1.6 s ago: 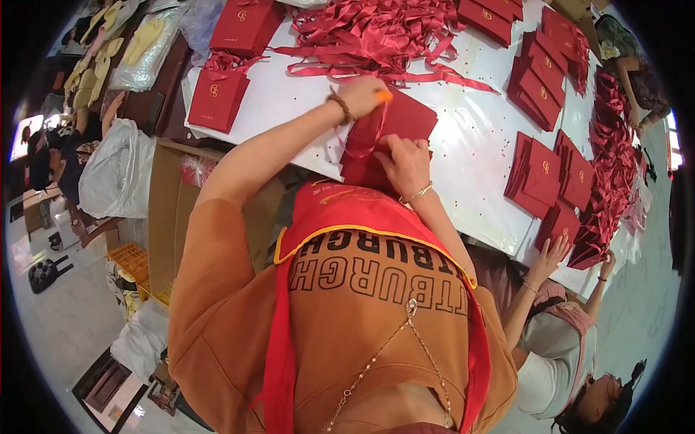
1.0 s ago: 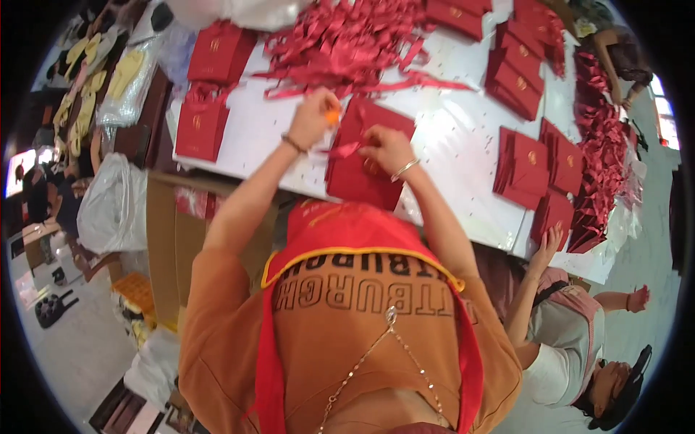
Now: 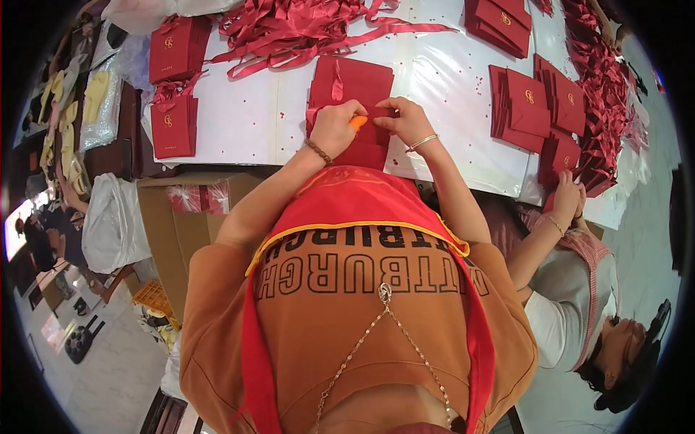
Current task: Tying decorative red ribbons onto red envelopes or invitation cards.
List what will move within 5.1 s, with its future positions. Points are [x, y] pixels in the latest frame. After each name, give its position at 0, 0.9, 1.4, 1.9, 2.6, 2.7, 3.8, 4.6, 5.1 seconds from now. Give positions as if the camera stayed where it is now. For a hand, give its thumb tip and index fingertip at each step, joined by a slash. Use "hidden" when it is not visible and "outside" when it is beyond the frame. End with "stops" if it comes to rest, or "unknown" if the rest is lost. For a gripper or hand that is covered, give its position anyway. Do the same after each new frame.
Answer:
red paper gift bag with gold logo: [350, 140] [350, 141] [346, 147] [346, 146] [347, 145] [346, 145] [333, 136] [369, 124] [352, 128]
red satin ribbon: [315, 115] [320, 117] [346, 127] [332, 121] [351, 128] [349, 134] [345, 108] [397, 62] [378, 75]
left hand: [362, 117]/[363, 111] [368, 115]/[369, 108] [367, 109]/[362, 111] [364, 118]/[359, 120] [363, 93]/[358, 95] [361, 87]/[357, 90] [355, 42]/[361, 38] [385, 125]/[386, 100] [309, 57]/[306, 52]
right hand: [376, 122]/[378, 109] [380, 122]/[379, 111] [375, 127]/[378, 118] [373, 127]/[381, 117] [372, 127]/[376, 118] [371, 126]/[375, 116] [363, 127]/[368, 105] [392, 107]/[396, 76] [376, 104]/[382, 92]

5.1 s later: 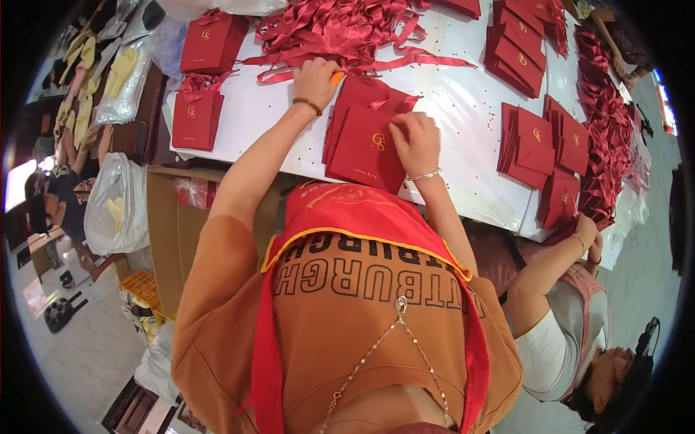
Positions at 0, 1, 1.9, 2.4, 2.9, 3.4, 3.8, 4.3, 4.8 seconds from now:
red satin ribbon: [400, 101] [393, 94] [383, 95] [377, 94] [382, 93] [383, 92] [383, 92] [383, 93] [380, 98]
red satin ribbon: [280, 76] [294, 128] [294, 138] [298, 133] [300, 131] [300, 132] [301, 131] [302, 133] [338, 155]
left hand: [337, 75]/[335, 70] [313, 112]/[316, 104] [344, 144]/[341, 145] [357, 126]/[354, 123] [356, 122]/[352, 121] [358, 123]/[359, 118] [353, 121]/[353, 117] [359, 121]/[360, 119] [359, 113]/[355, 107]
right hand: [394, 128]/[401, 118] [372, 134]/[375, 113] [372, 131]/[376, 112] [371, 129]/[366, 120] [377, 123]/[375, 112] [371, 128]/[370, 112] [370, 127]/[368, 111] [369, 127]/[367, 112] [369, 134]/[373, 122]

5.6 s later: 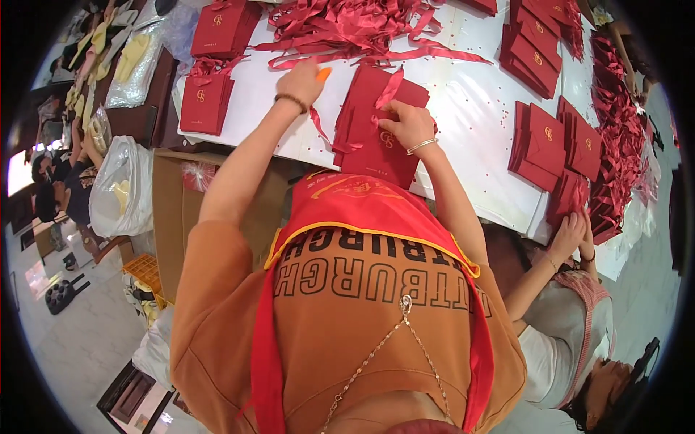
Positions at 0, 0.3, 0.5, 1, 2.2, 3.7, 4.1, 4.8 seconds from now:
red satin ribbon: [391, 87] [390, 83] [385, 84] [385, 89] [381, 86] [381, 89] [377, 89] [403, 113]
red satin ribbon: [335, 143] [343, 138] [346, 145] [353, 139] [371, 123] [385, 124] [379, 123] [353, 141]
left hand: [331, 73]/[320, 75] [314, 93]/[307, 95] [357, 93]/[355, 91] [374, 94]/[371, 93] [390, 122]/[390, 119] [390, 130]/[393, 120] [388, 129]/[387, 117] [385, 117]/[379, 119]
right hand: [382, 121]/[386, 111] [379, 116]/[382, 104] [374, 119]/[379, 105] [405, 130]/[411, 117] [402, 127]/[404, 117] [402, 135]/[403, 130] [400, 136]/[399, 129] [397, 131]/[397, 122]

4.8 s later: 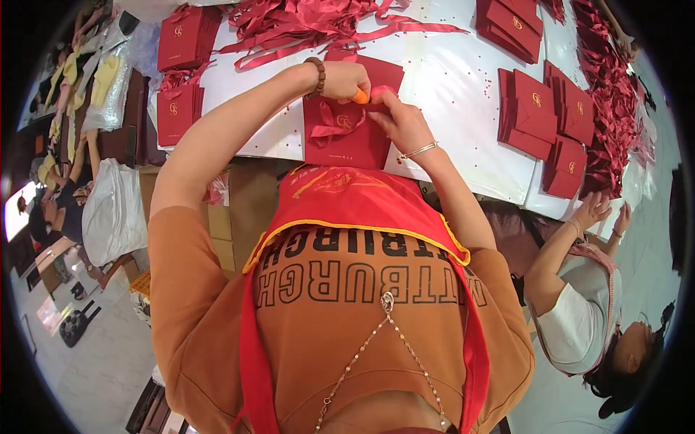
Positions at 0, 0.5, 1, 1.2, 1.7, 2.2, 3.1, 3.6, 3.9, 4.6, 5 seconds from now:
red paper gift bag with gold logo: [346, 133] [346, 131] [345, 130] [346, 130] [344, 131] [337, 129] [203, 105] [192, 111] [183, 119] [173, 117] [173, 117]
red satin ribbon: [380, 94] [383, 94] [381, 93] [382, 93] [376, 87] [337, 66] [202, 56] [190, 75] [185, 77] [185, 77] hidden
red satin ribbon: [331, 130] [338, 128] [338, 124] [337, 125] [336, 126] [334, 100] [176, 72] [172, 86] stops
red satin ribbon: hidden hidden hidden hidden hidden hidden hidden hidden [265, 57] [275, 80] [237, 122]
left hand: [361, 102]/[355, 104] [361, 61]/[359, 69] [343, 73]/[330, 70] [346, 65]/[338, 64] [359, 72]/[364, 71] [345, 33]/[339, 42] [184, 96]/[180, 86] [169, 103]/[161, 101] [164, 105]/[158, 107] [271, 90]/[273, 86] [280, 93]/[278, 87]
right hand: [374, 115]/[373, 105] [374, 116]/[374, 106] [371, 114]/[372, 106] [373, 113]/[373, 104] [371, 117]/[372, 104] [352, 127]/[370, 75] [341, 84]/[346, 66] [374, 94]/[376, 84] [387, 80]/[390, 71] [352, 136]/[359, 118] [359, 117]/[363, 105]

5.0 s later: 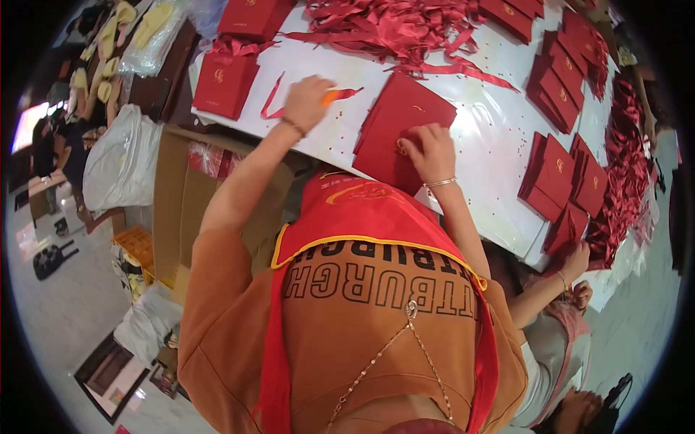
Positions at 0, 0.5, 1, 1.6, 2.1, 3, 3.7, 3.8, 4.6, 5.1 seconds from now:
red satin ribbon: [289, 111] [289, 113] [304, 128] [308, 126] [311, 141] [321, 141] [341, 151] [341, 152] [340, 154] [357, 146]
left hand: [336, 96]/[335, 89] [356, 80]/[354, 78] [381, 128]/[388, 121] [381, 124]/[390, 115] [382, 126]/[384, 121] [389, 126]/[385, 131] [392, 117]/[390, 114] [393, 114]/[389, 112] [385, 123]/[377, 121] [401, 105]/[399, 108]
right hand: [406, 142]/[413, 133] [419, 129]/[421, 118] [399, 139]/[405, 123] [397, 130]/[405, 119] [396, 132]/[403, 121] [401, 134]/[402, 118] [397, 140]/[405, 130] [396, 141]/[404, 131] [394, 144]/[400, 136] [392, 144]/[397, 135]

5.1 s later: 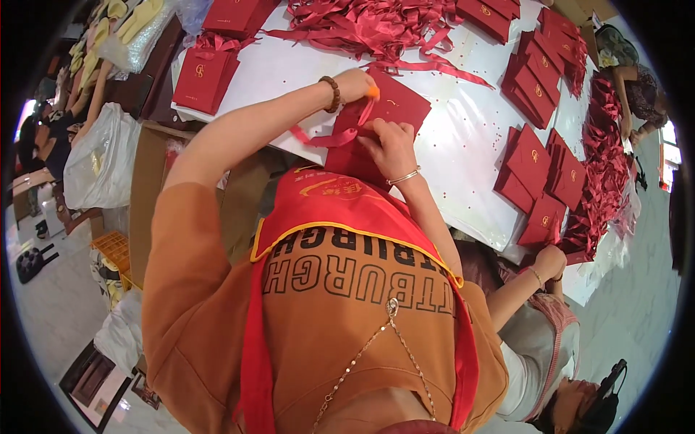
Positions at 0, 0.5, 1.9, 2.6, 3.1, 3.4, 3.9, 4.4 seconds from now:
red satin ribbon: [331, 140] [333, 130] [343, 118] [339, 117] [346, 117] [339, 118] [336, 119] [327, 128]
left hand: [376, 99]/[373, 104] [279, 111]/[265, 120] [385, 134]/[386, 129] [385, 130]/[385, 125] [388, 135]/[389, 129] [377, 131]/[380, 126] [379, 132]/[384, 120] [374, 132]/[379, 124]
right hand: [366, 137]/[370, 128] [379, 125]/[389, 115] [394, 138]/[398, 129] [394, 134]/[396, 128] [397, 129]/[399, 130] [391, 136]/[397, 128] [390, 138]/[395, 126] [389, 138]/[391, 131]

